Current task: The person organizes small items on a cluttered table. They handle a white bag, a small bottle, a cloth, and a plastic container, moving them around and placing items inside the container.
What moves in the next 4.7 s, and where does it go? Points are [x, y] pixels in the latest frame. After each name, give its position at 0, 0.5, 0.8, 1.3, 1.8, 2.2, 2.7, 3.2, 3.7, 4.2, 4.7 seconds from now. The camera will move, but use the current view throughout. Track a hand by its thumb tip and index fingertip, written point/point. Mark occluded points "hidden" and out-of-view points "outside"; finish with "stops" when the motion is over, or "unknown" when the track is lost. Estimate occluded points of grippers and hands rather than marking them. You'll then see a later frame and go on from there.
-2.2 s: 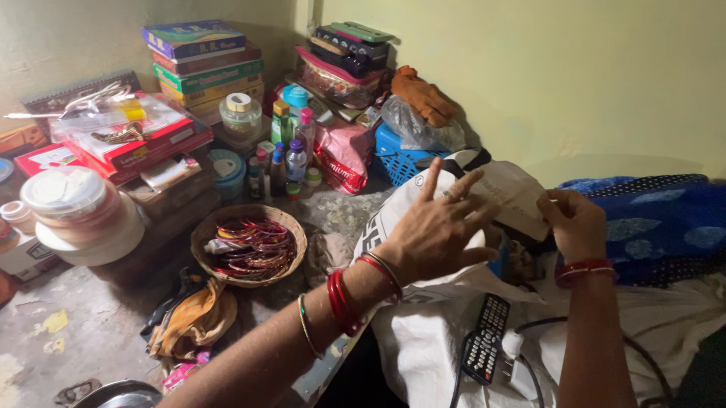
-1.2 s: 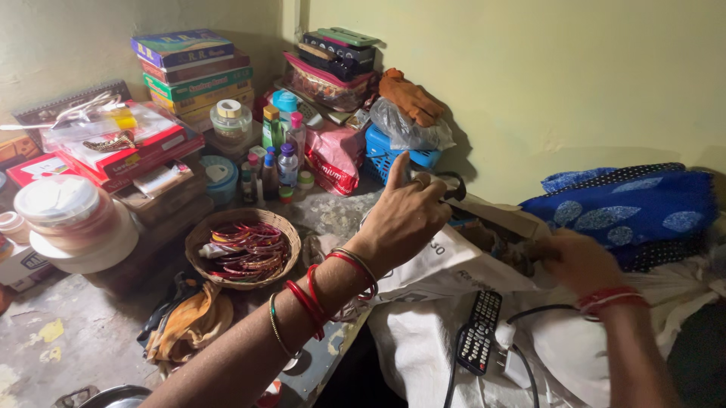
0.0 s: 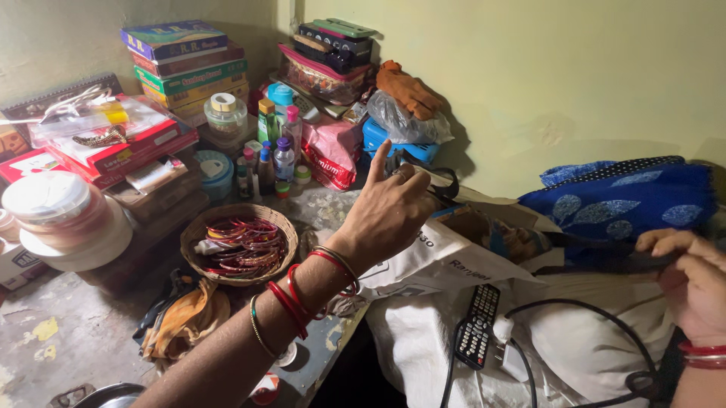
white printed bag with black handles: [454, 247] [452, 243] [446, 245] [446, 232] [447, 239] [441, 243] [436, 241] [442, 237] [449, 239] [443, 252] [451, 245]
left hand: [421, 207]/[416, 217] [432, 226]/[421, 235] [421, 231]/[417, 239] [423, 256]/[421, 255] [436, 251]/[456, 234] [400, 244]/[437, 207] [411, 265]/[424, 205] [462, 272]/[487, 246] [464, 303]/[445, 297] [430, 258]/[434, 214] [446, 242]/[440, 173]
right hand: [672, 268]/[660, 263] [614, 251]/[599, 236] [486, 213]/[492, 194] [502, 166]/[505, 159] [503, 196]/[514, 161] [495, 207]/[505, 167] [469, 230]/[477, 187] [493, 316]/[496, 263] [496, 314]/[488, 276] [493, 312]/[486, 312] [493, 322]/[491, 299]

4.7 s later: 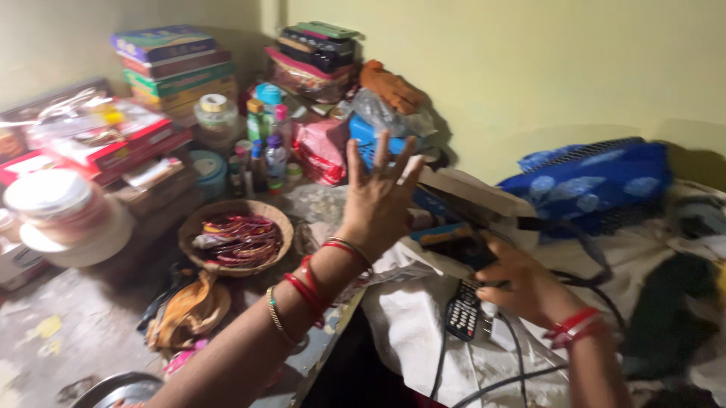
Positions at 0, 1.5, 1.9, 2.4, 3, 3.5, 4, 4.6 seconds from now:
white printed bag with black handles: [437, 227] [404, 228] stops
round steel plate with pink residue: [119, 394] [119, 394] [119, 394] [119, 394] [119, 394] [119, 394] outside outside
small brownish scrap: hidden [213, 317] [279, 282] [492, 214] hidden hidden hidden hidden
left hand: [431, 220]/[422, 155] [123, 367]/[122, 349] [269, 295]/[274, 290] [387, 285]/[380, 240] [241, 270]/[239, 251] [88, 395]/[72, 400] [115, 380]/[113, 381] [137, 340]/[146, 358]
right hand: [478, 294]/[476, 273] [223, 313]/[222, 308] [283, 286]/[281, 279] [510, 225]/[500, 211] [441, 232]/[430, 216] outside/[164, 396] [155, 380]/[161, 375] [211, 316]/[211, 307]

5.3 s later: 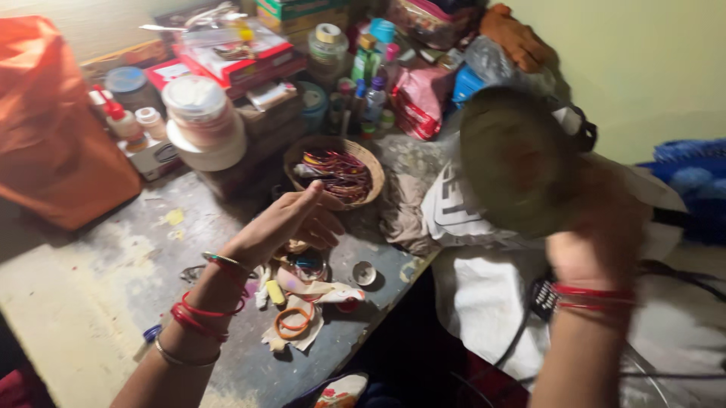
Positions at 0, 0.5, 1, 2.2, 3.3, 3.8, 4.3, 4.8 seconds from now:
round steel plate with pink residue: [520, 161] [715, 384] [568, 270] hidden hidden hidden hidden hidden
small dark metal clip: [193, 273] [193, 273] [193, 273] hidden [206, 253] [245, 238] [259, 255] [274, 241]
left hand: [317, 185]/[345, 210] [422, 225]/[421, 252] [419, 229]/[418, 250] [246, 203]/[252, 217] [171, 236]/[184, 232] [213, 233]/[238, 241] [224, 220]/[262, 219] [237, 222]/[282, 231]
right hand: [571, 187]/[571, 174] [695, 318]/[697, 312] [604, 289]/[612, 293] [343, 195]/[344, 194] [204, 242]/[210, 240] [241, 227]/[235, 222] [261, 225]/[249, 214] [274, 233]/[273, 231]

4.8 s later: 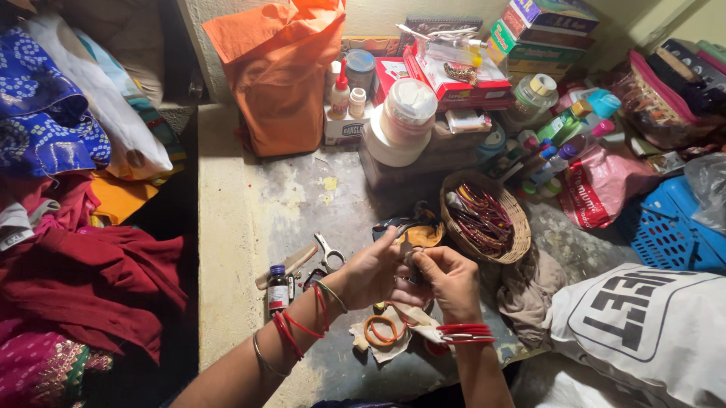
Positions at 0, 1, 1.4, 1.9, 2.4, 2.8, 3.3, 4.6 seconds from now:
small dark metal clip: [411, 263] outside hidden hidden hidden hidden hidden hidden
small white-handled strainer: [330, 255] [330, 255] [330, 255] [330, 255] [326, 247] [349, 253] [383, 239] [445, 242]
left hand: [393, 230]/[425, 260] [583, 307]/[593, 326] [538, 277]/[558, 304] [358, 167]/[369, 176] [307, 225]/[305, 227] [324, 231]/[320, 216] [384, 251]/[382, 262] [405, 243]/[407, 245]
right hand: [417, 257]/[415, 254] outside outside [473, 259]/[474, 245] [339, 274]/[335, 258] [355, 265]/[358, 261] [389, 238]/[389, 229] [466, 233]/[461, 231]

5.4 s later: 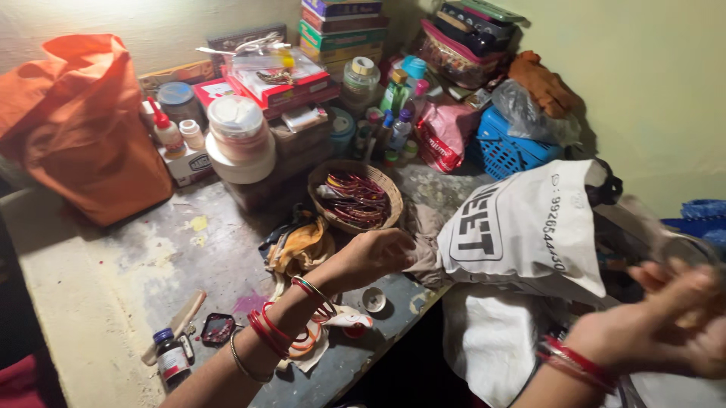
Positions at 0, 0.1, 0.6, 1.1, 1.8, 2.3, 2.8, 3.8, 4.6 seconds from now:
small white-handled strainer: [681, 249] [698, 256] hidden hidden hidden hidden hidden hidden hidden
flat beige comb: [177, 323] [177, 323] [177, 323] [175, 320] [172, 316] [201, 238] [232, 248] [173, 267] [292, 239]
left hand: [410, 263]/[411, 250] [412, 266]/[413, 256] [382, 253]/[385, 251] [238, 225]/[240, 222] [155, 292]/[158, 293] [167, 257]/[173, 259] [216, 241]/[233, 251] [170, 266]/[178, 271] [277, 213]/[293, 233]
right hand: [694, 274]/[681, 269] [712, 279]/[697, 273] [636, 247]/[634, 232] [433, 202]/[423, 194] [202, 295]/[196, 293] [239, 251]/[235, 247] [251, 266]/[246, 267] [221, 295]/[210, 276] [322, 250]/[318, 259]

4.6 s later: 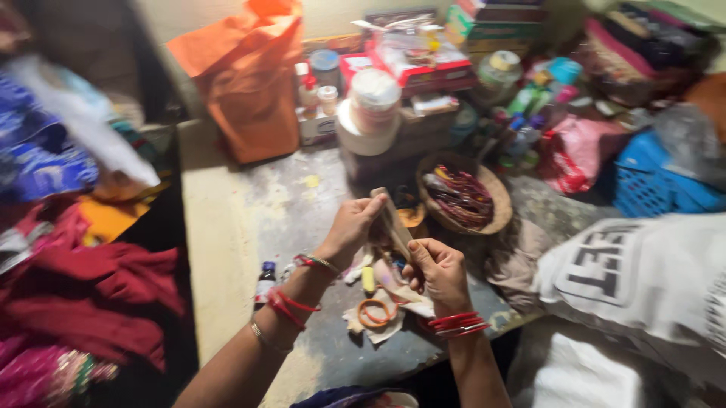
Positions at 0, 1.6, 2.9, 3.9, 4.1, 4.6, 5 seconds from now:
small black square container: [301, 282] [301, 282] [301, 282] [322, 250] stops
small metal nail clipper: [278, 288] [278, 288] [278, 288] [278, 288] [277, 284] [315, 278] [337, 260]
left hand: [384, 195]/[391, 219] [451, 232]/[456, 223] [329, 202]/[333, 201] [275, 220]/[277, 224] [278, 225]/[279, 228] [298, 235]/[303, 236] [325, 245]/[325, 254]
right hand: [415, 243]/[407, 251] outside [557, 263]/[560, 255] [320, 267]/[321, 251] [284, 295]/[275, 279] [312, 277]/[314, 264] [334, 258]/[340, 246]

